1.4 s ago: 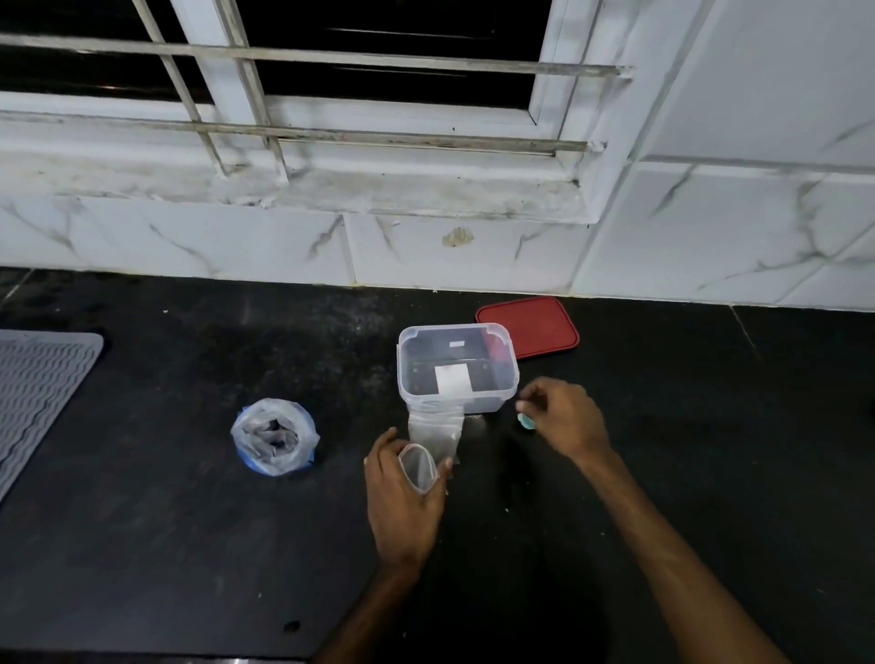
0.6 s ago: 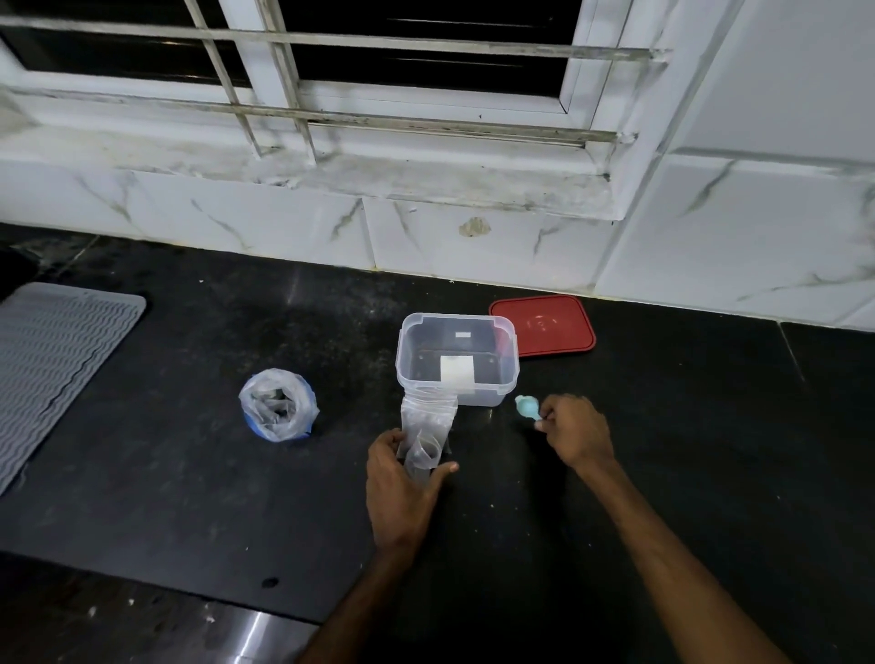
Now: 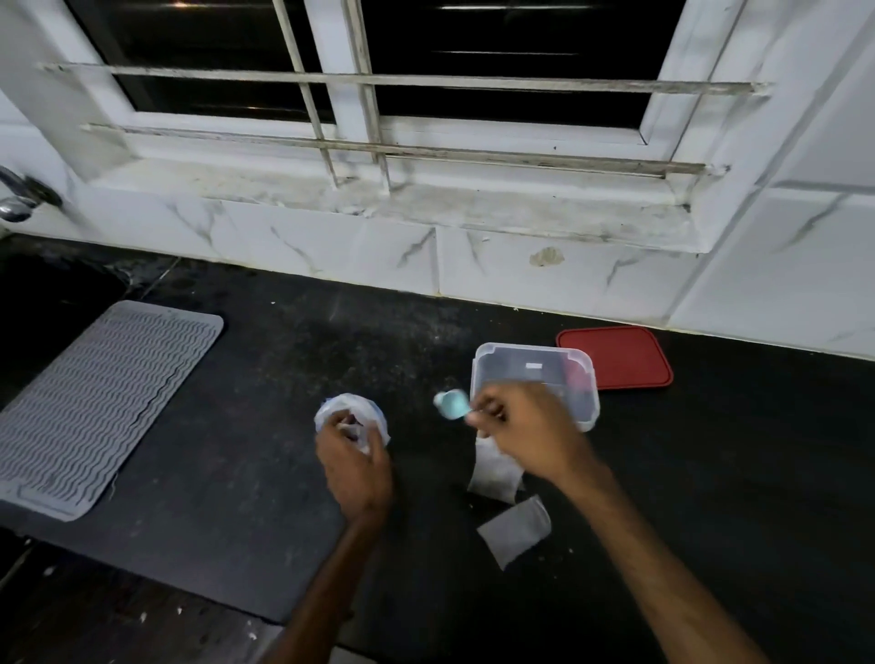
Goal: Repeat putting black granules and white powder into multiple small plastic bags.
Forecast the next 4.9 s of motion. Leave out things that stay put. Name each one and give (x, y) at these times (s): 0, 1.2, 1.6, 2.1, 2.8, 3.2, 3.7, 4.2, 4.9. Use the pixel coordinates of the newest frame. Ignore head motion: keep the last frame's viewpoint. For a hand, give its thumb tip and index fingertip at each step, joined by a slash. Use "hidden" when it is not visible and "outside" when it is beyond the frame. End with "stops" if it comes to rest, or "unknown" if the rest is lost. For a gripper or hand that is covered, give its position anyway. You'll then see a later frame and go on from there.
light blue measuring scoop: (457, 405) (359, 409) (367, 413) (346, 413) hidden hidden hidden hidden hidden
left hand: (371, 420)/(345, 411) (346, 408)/(344, 414) (347, 426)/(342, 430) (340, 414)/(331, 413) (329, 417)/(331, 423) (341, 414)/(335, 428) (350, 426)/(351, 417) (350, 414)/(351, 422) (351, 405)/(362, 416)
right hand: (468, 419)/(469, 417) (373, 416)/(377, 410) (374, 416)/(380, 414) (356, 417)/(362, 410) (369, 431)/(375, 421) (377, 420)/(380, 414) (380, 423)/(389, 421) (386, 429)/(383, 430) (387, 427)/(393, 431)

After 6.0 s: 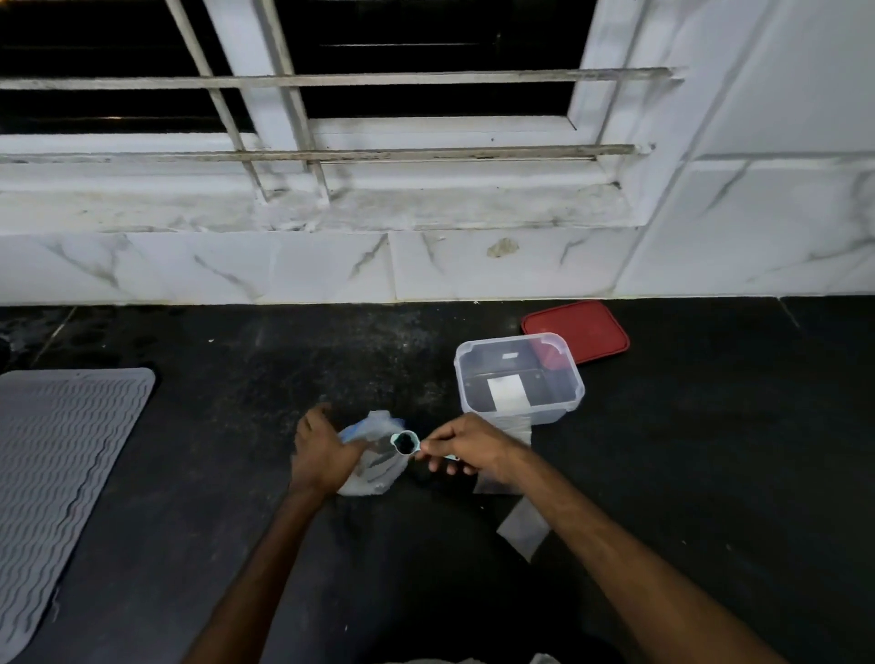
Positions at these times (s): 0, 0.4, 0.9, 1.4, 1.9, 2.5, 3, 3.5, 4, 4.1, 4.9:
light blue measuring scoop: (407, 444) (547, 431) (626, 482) (617, 475) (587, 467) (566, 446) (559, 462) (527, 453) (358, 454) stops
large plastic bag with blue zip: (372, 455) (352, 463) (352, 463) (352, 463) (352, 463) (352, 463) (352, 463) (352, 463) (347, 464) (351, 472) (355, 467)
small clear zip bag: (524, 527) (550, 520) (604, 494) (598, 492) (587, 484) (556, 470) (524, 489) stops
left hand: (362, 445)/(329, 413) (541, 499)/(516, 483) (607, 517)/(591, 477) (603, 502)/(593, 467) (594, 489)/(586, 453) (574, 485)/(553, 443) (548, 510)/(515, 462) (487, 464)/(466, 435) (358, 477)/(317, 453) (353, 488)/(321, 463) (343, 466)/(337, 457)
right hand: (422, 444)/(418, 456) (563, 436)/(555, 447) (643, 489)/(636, 499) (632, 477)/(629, 488) (603, 464)/(595, 458) (587, 457)/(576, 443) (578, 466)/(572, 465) (546, 458)/(540, 459) (373, 464)/(376, 451) (374, 465)/(377, 454) (367, 454)/(373, 449)

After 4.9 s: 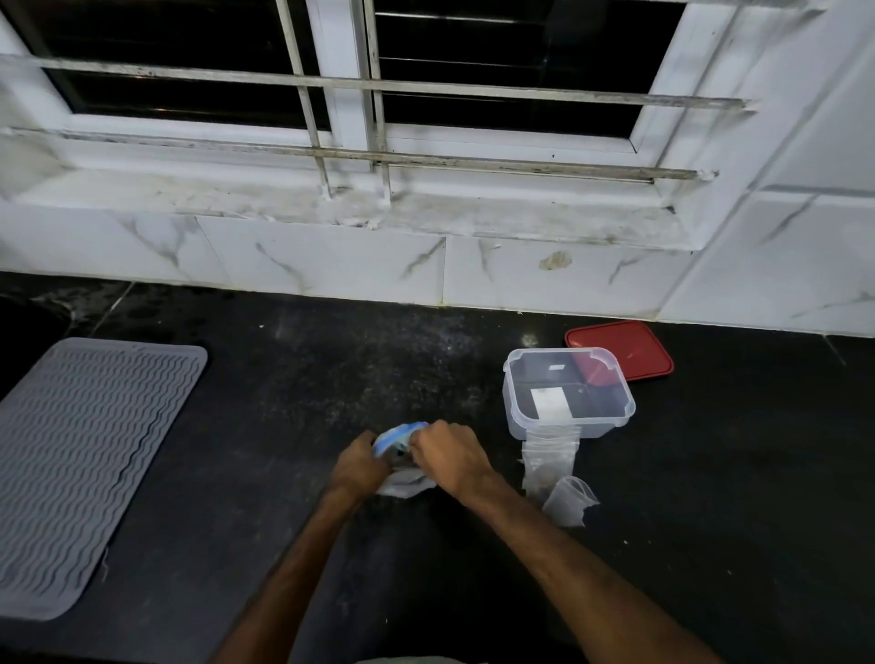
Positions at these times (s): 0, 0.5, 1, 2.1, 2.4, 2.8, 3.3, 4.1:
left hand: (389, 459)/(383, 449) (378, 449)/(385, 456) (393, 452)/(386, 440) (382, 435)/(379, 444) (394, 463)/(386, 456) (386, 457)/(383, 436) (387, 446)/(382, 439) (388, 468)/(369, 446)
right hand: (418, 449)/(421, 444) (429, 443)/(427, 440) (427, 450)/(427, 456) (418, 458)/(418, 465) (421, 454)/(426, 455) (429, 462)/(424, 474) (428, 457)/(430, 465) (424, 457)/(430, 463)

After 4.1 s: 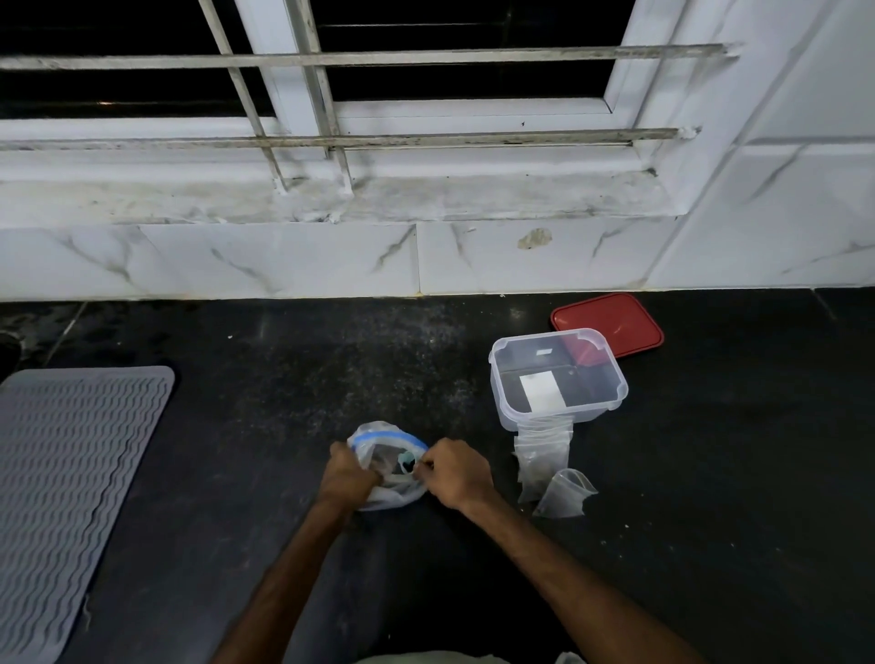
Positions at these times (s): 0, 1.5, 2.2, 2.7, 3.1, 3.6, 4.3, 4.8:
light blue measuring scoop: (407, 463) (517, 430) (602, 491) (613, 487) (661, 421) (655, 413) (704, 422) (704, 422)
small clear zip bag: (565, 494) (565, 494) (574, 502) (594, 494) (609, 475) (605, 455) (566, 395) (553, 375)
left hand: (377, 477)/(355, 455) (411, 435)/(395, 398) (574, 510)/(576, 496) (576, 506)/(589, 497) (598, 491)/(610, 489) (593, 446)/(606, 439) (548, 384)/(541, 371) (523, 363)/(525, 354)
right hand: (413, 462)/(421, 467) (527, 432)/(519, 448) (607, 489)/(606, 501) (606, 480)/(597, 467) (661, 417)/(656, 416) (662, 412)/(667, 411) (595, 378)/(593, 375) (590, 353)/(590, 354)

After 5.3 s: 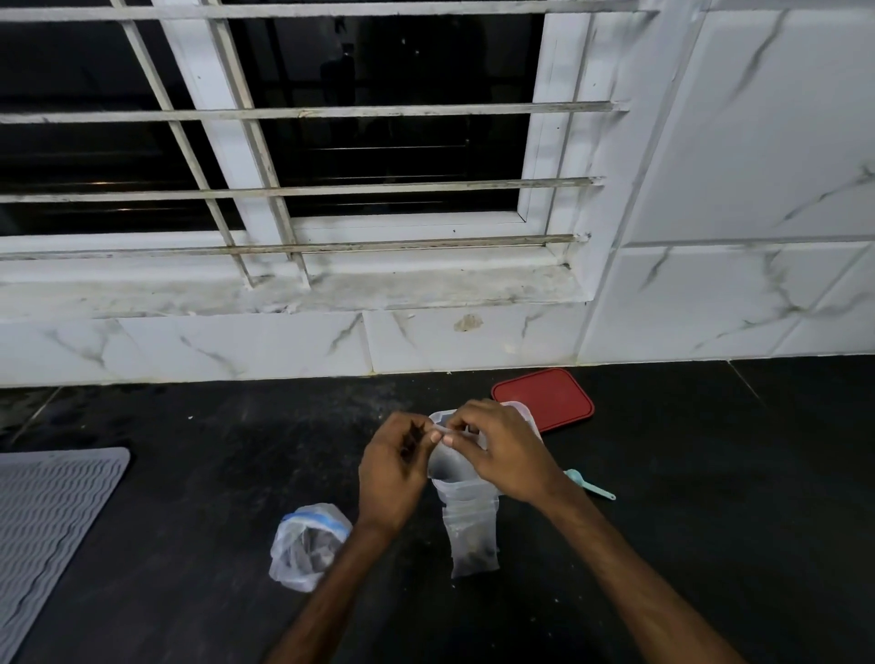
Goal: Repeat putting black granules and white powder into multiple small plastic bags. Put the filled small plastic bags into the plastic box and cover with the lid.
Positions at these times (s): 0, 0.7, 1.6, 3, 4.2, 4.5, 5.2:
small clear zip bag: (451, 457) (462, 444) (463, 434) hidden hidden hidden (470, 474)
stack of small filled zip bags: (470, 533) (470, 533) (470, 533) (469, 529) (413, 474) (390, 460) (501, 407)
small clear zip bag: hidden hidden hidden (472, 448) (469, 438) (464, 464) (504, 460)
left hand: (440, 432)/(437, 431) (456, 445)/(452, 423) (432, 501)/(428, 487) (481, 557)/(478, 522) (420, 490)/(429, 492) (399, 480)/(405, 475) (460, 435)/(455, 412)
right hand: (443, 438)/(447, 438) (468, 428)/(470, 427) (475, 426)/(464, 420) (485, 431)/(482, 427) (477, 432)/(483, 426) (460, 476)/(464, 468) (511, 405)/(505, 392)

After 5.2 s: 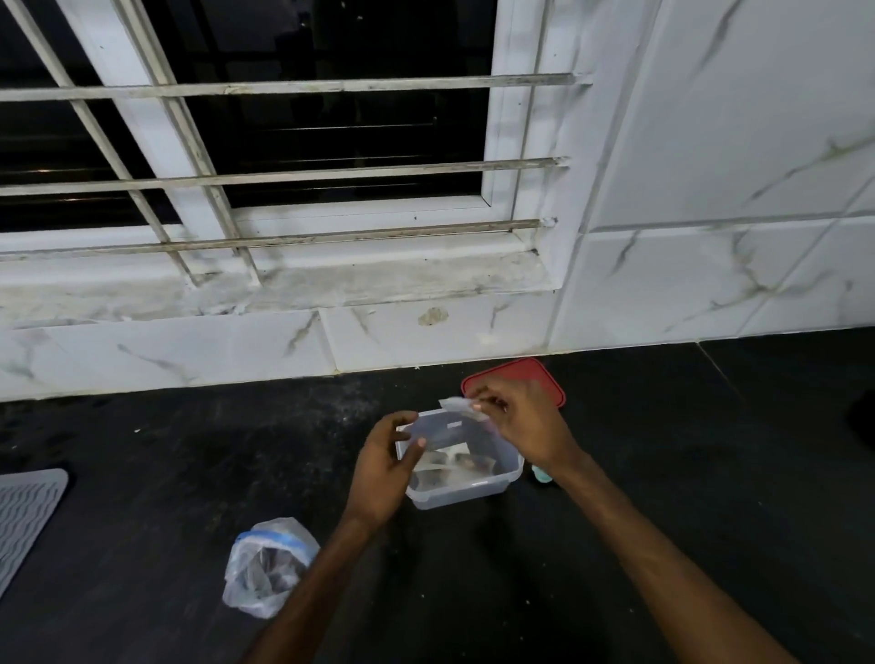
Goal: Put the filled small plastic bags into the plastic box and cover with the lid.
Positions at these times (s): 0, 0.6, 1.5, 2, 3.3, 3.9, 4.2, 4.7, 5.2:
stack of small filled zip bags: (465, 409) (474, 455) (452, 454) (453, 454) (464, 458) hidden hidden hidden hidden
red plastic lid: (517, 381) (517, 381) (517, 381) (517, 381) (550, 391) (473, 456) (459, 453) (464, 445) (471, 444)
left hand: (422, 441)/(417, 417) (442, 452)/(443, 410) (439, 454)/(440, 446) (418, 486)/(430, 464) (434, 432)/(417, 394) (428, 434)/(410, 409) (422, 438)/(409, 420) (422, 433)/(399, 410) (426, 422)/(411, 411)
right hand: (476, 407)/(468, 393) (514, 397)/(505, 386) (453, 444)/(449, 432) (466, 441)/(454, 419) (551, 372)/(546, 358) (440, 410)/(445, 409) (435, 410)/(423, 393) (487, 403)/(493, 398) (493, 394)/(493, 396)

